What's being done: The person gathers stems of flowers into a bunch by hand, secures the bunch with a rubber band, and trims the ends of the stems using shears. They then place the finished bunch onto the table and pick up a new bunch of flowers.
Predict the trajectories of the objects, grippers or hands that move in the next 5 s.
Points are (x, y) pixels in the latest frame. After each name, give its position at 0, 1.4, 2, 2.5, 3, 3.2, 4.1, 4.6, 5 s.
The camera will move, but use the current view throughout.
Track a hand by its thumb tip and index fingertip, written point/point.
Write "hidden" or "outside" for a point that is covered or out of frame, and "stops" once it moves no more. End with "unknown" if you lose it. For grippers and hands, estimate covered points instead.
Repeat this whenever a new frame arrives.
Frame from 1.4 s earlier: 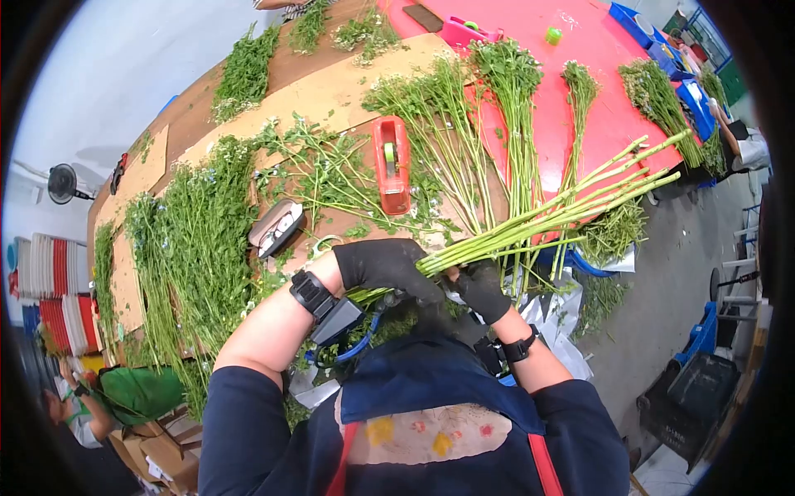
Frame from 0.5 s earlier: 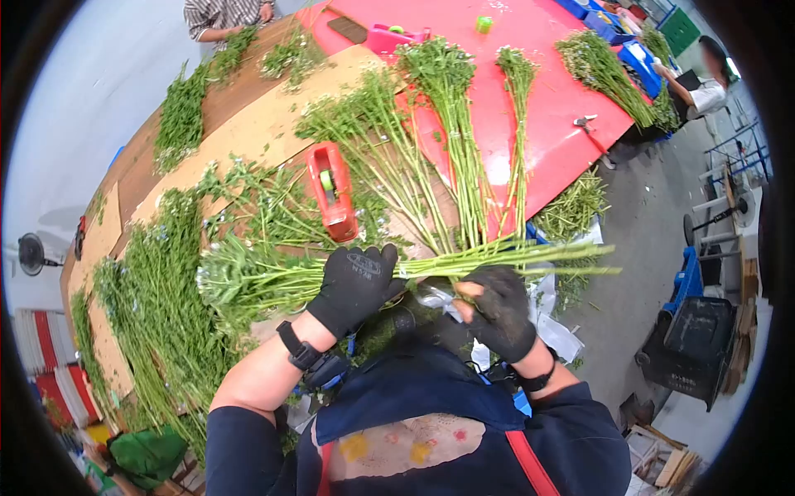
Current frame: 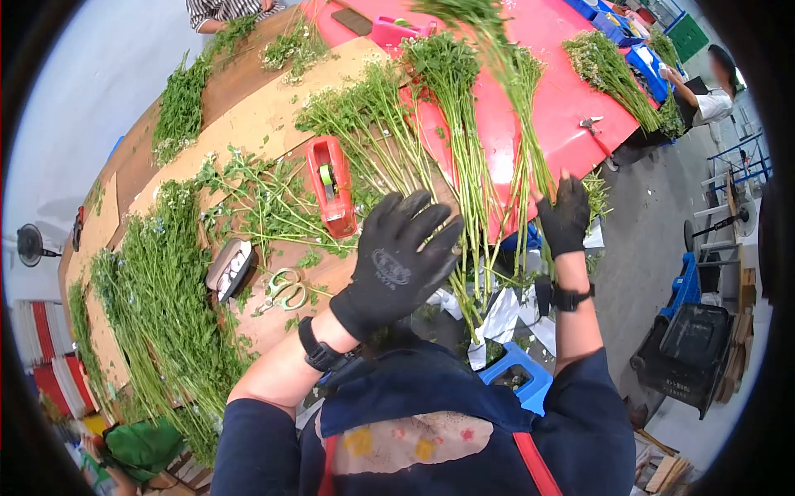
taped bunch of white flowers: (522, 118) (518, 148) stops
bunch of daisies and mixed stems: (379, 149) (286, 235) (201, 329) (179, 359) (174, 384) (179, 392) (204, 435) (191, 445) (178, 447)
left hand: (450, 258)/(461, 220) (318, 343)/(338, 310) (218, 424)/(220, 415) (222, 429)/(220, 405) (208, 451)/(204, 432) (213, 442)/(210, 421) (195, 435)/(197, 429) (194, 447)/(191, 437) (174, 447)/(174, 445)
right hand: (544, 186)/(565, 175) (390, 345)/(387, 327) (289, 412)/(297, 403) (265, 418)/(264, 407) (252, 433)/(250, 420) (267, 426)/(261, 416) (284, 445)/(289, 435) (252, 463)/(237, 456) (243, 475)/(238, 469)

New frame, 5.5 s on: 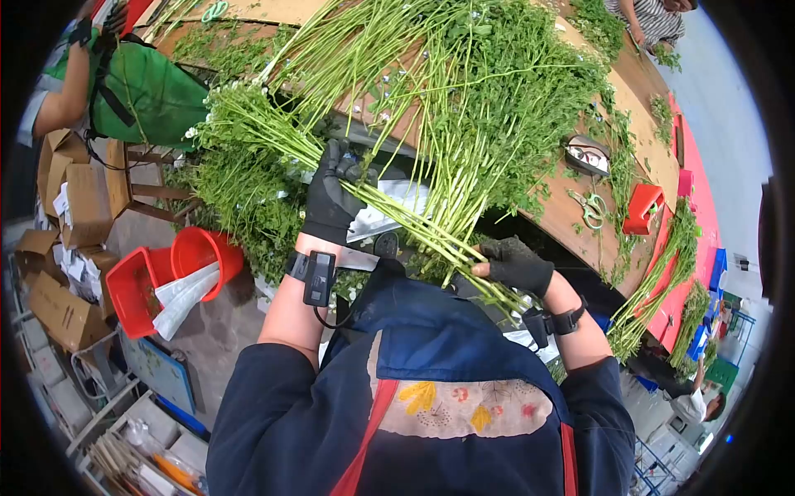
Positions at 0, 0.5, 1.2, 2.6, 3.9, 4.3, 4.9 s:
bunch of daisies and mixed stems: (342, 180) (360, 200) (402, 220) (486, 236) (561, 228) (550, 199) (503, 227)
thin forked flower stem: hidden hidden (627, 262) (627, 237) (674, 222) (582, 234) hidden
left hand: (328, 145)/(342, 147) (329, 165)/(349, 165) (362, 173)/(387, 165) (478, 197)/(496, 197) (570, 221)/(575, 217) (583, 227)/(588, 215) (506, 204)/(517, 201)
right hand: (476, 271)/(469, 259) (484, 287)/(473, 276) (500, 308)/(493, 291) (610, 244)/(614, 241) (639, 271)/(632, 273) (580, 288)/(576, 280) (556, 294)/(551, 289)

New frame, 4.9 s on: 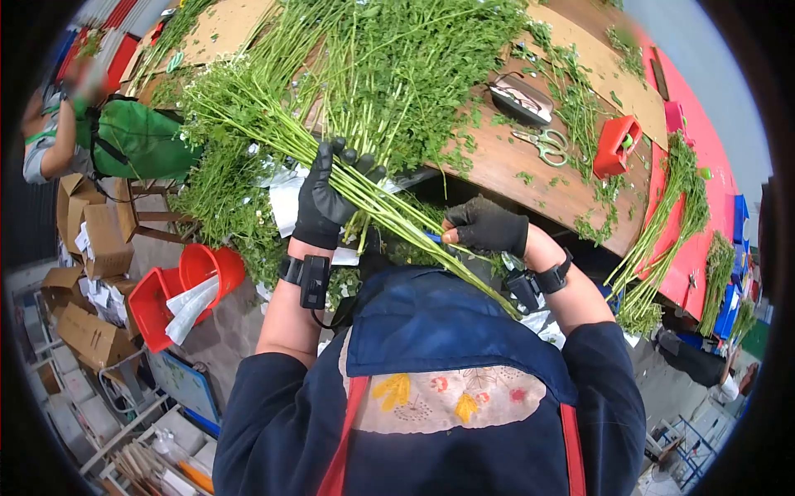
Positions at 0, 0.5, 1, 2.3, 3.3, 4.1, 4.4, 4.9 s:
bunch of daisies and mixed stems: (333, 171) (273, 181) (225, 190) (212, 192) (215, 187) (207, 175) (206, 195) (208, 214)
left hand: (323, 148)/(338, 143) (280, 171)/(298, 157) (231, 182)/(245, 173) (217, 186)/(226, 181) (222, 181)/(232, 175) (222, 189)/(248, 167) (219, 197)/(235, 184) (210, 207)/(220, 194)
right hand: (448, 239)/(448, 237) (410, 195)/(413, 198) (398, 37)/(393, 45) (323, 16)/(330, 20) (314, 62)/(327, 69) (250, 183)/(243, 168) (245, 212)/(239, 193) (239, 224)/(252, 219)

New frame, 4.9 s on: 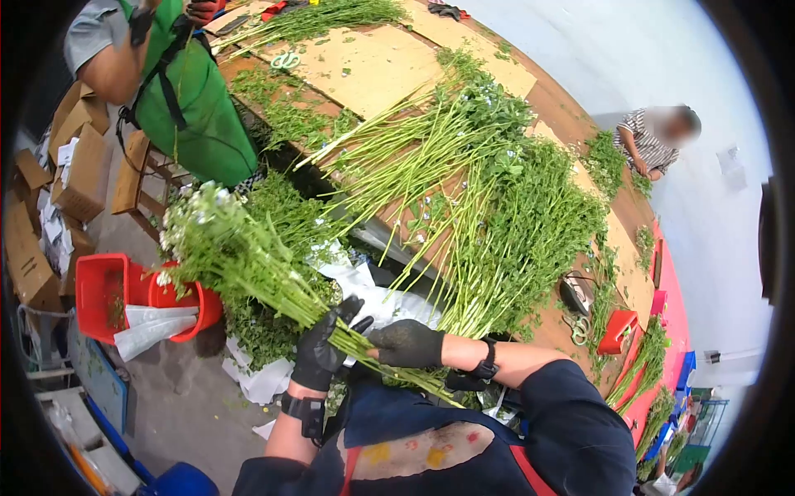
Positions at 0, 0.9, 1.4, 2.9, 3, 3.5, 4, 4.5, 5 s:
bunch of daisies and mixed stems: (317, 316) (292, 306) (298, 305) (469, 379) (449, 374) (431, 317) (547, 354) (601, 420) (632, 397)
single leafy flower stem: hidden hidden hidden (658, 227) (608, 208) (618, 233) (555, 334) (601, 430) hidden
left hand: (328, 313)/(343, 300) (296, 301)/(307, 300) (303, 297)/(314, 298) (481, 386)/(484, 388) (464, 379)/(464, 385) (452, 333)/(458, 334) (562, 378)/(567, 369) (614, 406)/(616, 406) (628, 415)/(627, 413)
right hand: (373, 355)/(376, 347) (466, 157)/(462, 162) (492, 160)/(492, 161) (645, 260)/(639, 257) (603, 243)/(598, 246) (607, 292)/(596, 288) (554, 404)/(554, 392) (587, 454)/(581, 449) (585, 454)/(594, 441)

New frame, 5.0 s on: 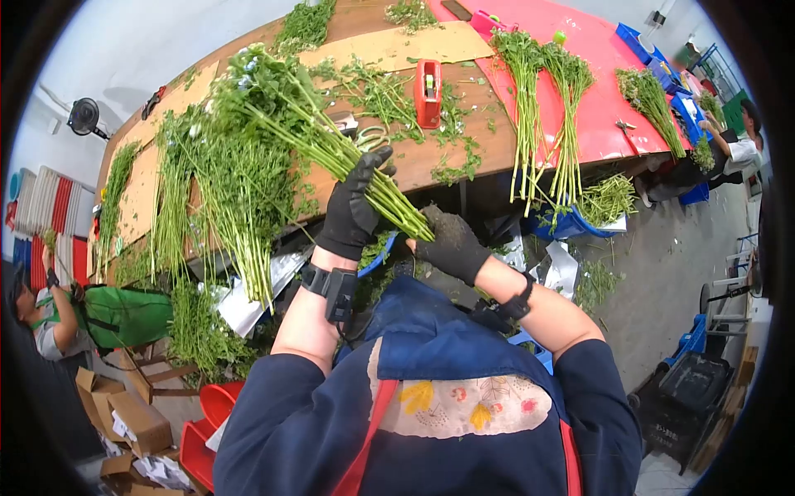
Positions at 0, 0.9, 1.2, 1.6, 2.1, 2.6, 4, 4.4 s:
bunch of daisies and mixed stems: (329, 149) (369, 85) (395, 113) (397, 109) (414, 99) (401, 100) (559, 187) (604, 148)
left hand: (361, 161)/(379, 156) (353, 83)/(346, 79) (413, 116)/(407, 114) (420, 110)/(414, 113) (437, 100)/(421, 101) (413, 106)/(410, 104) (582, 227)/(581, 226) (653, 218)/(670, 207)
right hand: (412, 246)/(416, 218) (540, 151)/(543, 118) (458, 100)/(465, 105) (428, 86)/(432, 89) (433, 100)/(436, 88) (423, 130)/(422, 133) (610, 267)/(615, 248) (621, 238)/(623, 233)

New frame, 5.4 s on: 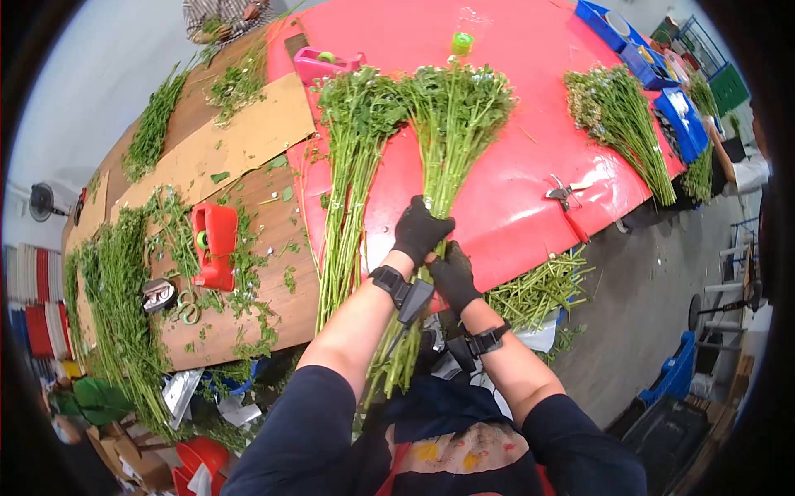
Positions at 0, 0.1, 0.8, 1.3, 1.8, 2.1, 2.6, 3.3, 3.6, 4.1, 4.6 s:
taped bunch of white flowers: (437, 205) (445, 203) (537, 175) hidden hidden hidden hidden hidden hidden hidden hidden
bunch of daisies and mixed stems: (437, 205) (444, 203) (541, 176) (508, 272) (501, 333) (415, 402) (337, 447) (310, 466) (379, 453) (525, 395) (540, 383)
thin bunch of flowers: (437, 205) (445, 203) (535, 175) hidden hidden hidden hidden hidden hidden hidden hidden
thick leafy bunch of blue and white flowers: (350, 180) (350, 180) (350, 180) (350, 180) (350, 180) (350, 180) (371, 174) (463, 103) (471, 108) (457, 207) (465, 187)
left hand: (454, 222)/(427, 204) (461, 225)/(434, 205) (473, 226)/(459, 185) (608, 320)/(593, 265) (589, 357)/(583, 335) (513, 393)/(502, 379) (399, 430)/(381, 424) (358, 453)/(340, 441) (458, 437)/(435, 416) (605, 364)/(590, 346) (610, 361)/(594, 347)
right hand: (429, 256)/(438, 243) (434, 255)/(444, 239) (515, 241)/(536, 207) (600, 317)/(602, 282) (583, 340)/(582, 330) (531, 389)/(512, 387) (328, 204)/(348, 202) (444, 164)/(449, 149) (551, 276)/(561, 224) (620, 336)/(613, 317) (620, 347)/(629, 340)

